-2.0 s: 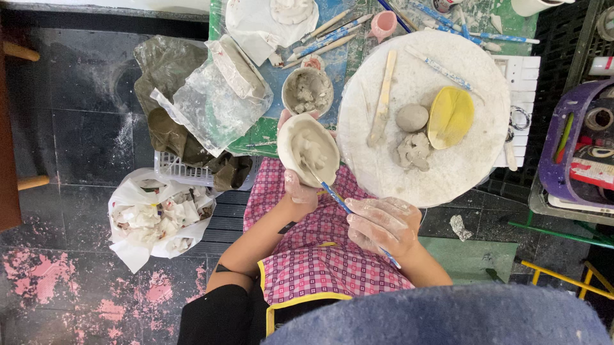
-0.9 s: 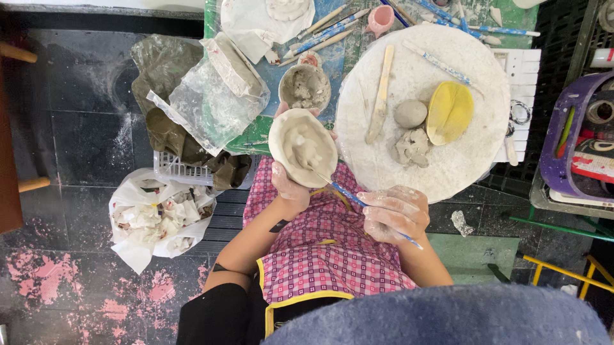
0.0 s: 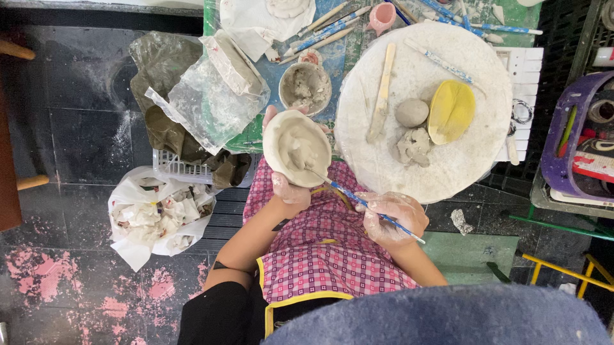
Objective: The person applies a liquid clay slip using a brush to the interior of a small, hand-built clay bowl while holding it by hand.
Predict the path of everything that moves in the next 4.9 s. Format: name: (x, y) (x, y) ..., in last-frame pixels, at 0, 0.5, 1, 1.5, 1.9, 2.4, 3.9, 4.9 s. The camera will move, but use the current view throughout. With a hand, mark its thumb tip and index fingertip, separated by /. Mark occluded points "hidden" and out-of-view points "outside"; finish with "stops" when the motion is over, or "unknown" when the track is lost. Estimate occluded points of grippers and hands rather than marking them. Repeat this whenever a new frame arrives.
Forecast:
blue clay-smeared paintbrush: (366, 204) (365, 213) (382, 206) (382, 199) (385, 191) (361, 209) (368, 197) (372, 209)
left hand: (276, 174)/(269, 106) (276, 173)/(271, 106) (281, 173)/(278, 107) (286, 174)/(287, 111) (287, 177)/(290, 112) (271, 172)/(292, 108) (259, 174)/(284, 103) (265, 188)/(261, 112)
right hand: (367, 203)/(376, 202) (364, 207)/(374, 212) (383, 206)/(390, 203) (383, 199)/(390, 195) (397, 197)/(404, 192) (365, 213)/(367, 210) (378, 198)/(379, 192) (379, 210)/(379, 206)

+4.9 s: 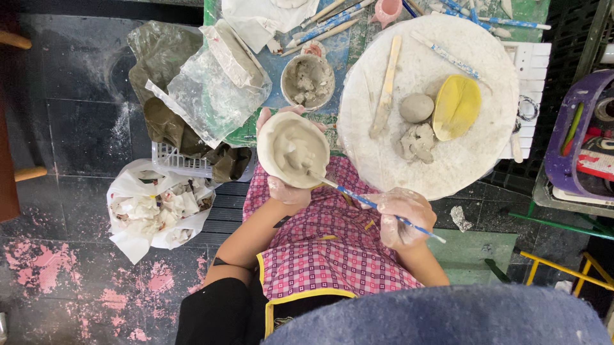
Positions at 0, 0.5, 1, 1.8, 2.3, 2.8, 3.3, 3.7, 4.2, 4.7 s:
small oval clay bowl with a figure inside: (294, 150) (297, 147) (294, 144) (306, 147) (311, 147) stops
blue clay-smeared paintbrush: (376, 206) (366, 214) (370, 213) (404, 202) (383, 207) (387, 210) (376, 209) (415, 207) (410, 191) (382, 208)
left hand: (268, 184)/(264, 107) (279, 177)/(269, 107) (276, 176)/(265, 105) (261, 131)/(313, 96) (266, 139)/(317, 97) (270, 130)/(323, 96) (279, 141)/(321, 97) (273, 137)/(323, 98) (292, 151)/(306, 97) (292, 157)/(298, 98)
right hand: (383, 208)/(382, 204) (370, 215)/(372, 213) (373, 214)/(375, 214) (416, 208)/(418, 200) (383, 208)/(386, 206) (387, 211)/(387, 211) (372, 210)/(374, 206) (421, 213)/(422, 207) (413, 199)/(429, 192) (377, 209)/(394, 208)

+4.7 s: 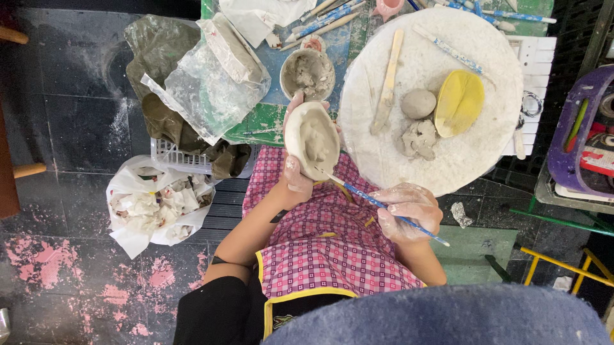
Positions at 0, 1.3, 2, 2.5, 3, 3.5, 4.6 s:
small oval clay bowl with a figure inside: (313, 141) (316, 145) (309, 146) (229, 133) (237, 133) (248, 131) (291, 145)
blue clay-smeared paintbrush: (382, 206) (378, 194) (407, 163) (335, 70) (341, 87) (361, 96) (362, 166)
left hand: (291, 154)/(296, 94) (287, 151)/(309, 95) (289, 157)/(305, 97) (185, 143)/(205, 85) (195, 141)/(217, 85) (208, 133)/(233, 83) (255, 150)/(282, 94)
right hand: (377, 207)/(394, 206) (384, 192)/(383, 189) (415, 157)/(415, 155) (330, 73)/(334, 67) (336, 94)/(336, 83) (355, 101)/(353, 90) (362, 167)/(365, 160)

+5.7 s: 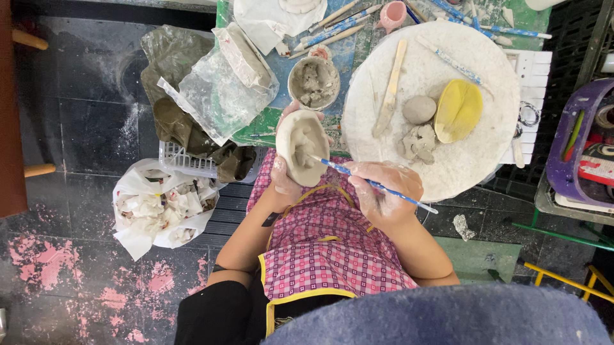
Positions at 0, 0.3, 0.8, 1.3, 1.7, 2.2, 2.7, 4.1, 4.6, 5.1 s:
blue clay-smeared paintbrush: (374, 185) (371, 193) (368, 191) (353, 199) (340, 205) (372, 171) (374, 184) (384, 169) (373, 188) (356, 202)
left hand: (278, 158)/(295, 102) (272, 155)/(295, 100) (277, 156)/(292, 101) (271, 155)/(290, 99) (267, 151)/(293, 96) (273, 152)/(302, 100) (273, 156)/(296, 98) (280, 159)/(297, 102) (274, 158)/(296, 98) (266, 162)/(292, 103)
right hand: (351, 173)/(360, 168) (356, 183)/(364, 181) (346, 179)/(354, 175) (341, 194)/(349, 186) (328, 201)/(335, 195) (366, 161)/(362, 160) (364, 172)/(359, 170) (383, 161)/(381, 161) (366, 177)/(358, 171) (345, 193)/(341, 188)

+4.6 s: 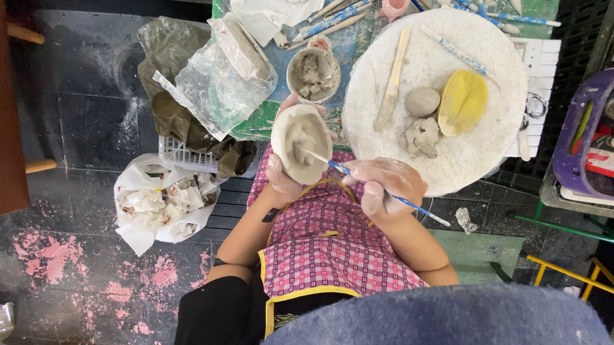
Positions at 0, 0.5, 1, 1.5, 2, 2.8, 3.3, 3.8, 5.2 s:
small oval clay bowl with a figure inside: (301, 145) (300, 149) (299, 150) (310, 156) (316, 167) (315, 163) (319, 162) stops
blue clay-smeared paintbrush: (373, 186) (356, 200) (394, 174) (391, 116) (367, 85) (406, 110) (384, 123) (400, 112) (386, 153)
left hand: (271, 156)/(295, 91) (263, 159)/(290, 97) (255, 144)/(302, 96) (268, 141)/(324, 107) (285, 133)/(338, 134) (285, 131)/(335, 128) (291, 132)/(339, 137) (298, 131)/(338, 128) (294, 127)/(336, 124)
right hand: (366, 175)/(358, 169) (344, 191)/(341, 186) (392, 168)/(392, 162) (372, 117)/(361, 121) (343, 94)/(340, 108) (389, 106)/(379, 114) (357, 126)/(350, 130) (385, 110)/(373, 120) (363, 148)/(360, 151)

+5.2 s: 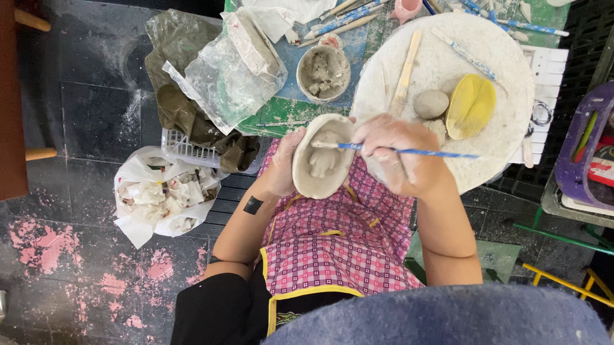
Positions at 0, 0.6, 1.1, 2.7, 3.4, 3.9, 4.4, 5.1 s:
small oval clay bowl with a figure inside: (324, 156) (326, 157) (324, 155) (326, 146) (364, 116) (365, 119) stops
blue clay-smeared paintbrush: (395, 150) (394, 136) (388, 133) hidden (448, 84) (439, 85) (442, 80) (439, 86)
left hand: (303, 124)/(344, 123) (305, 127)/(339, 128) (300, 125)/(342, 124) (305, 116)/(353, 116) (347, 82)/(389, 90) (341, 89)/(385, 95) stops
right hand: (373, 145)/(369, 148) (366, 132)/(363, 132) (364, 135)/(362, 132) unknown

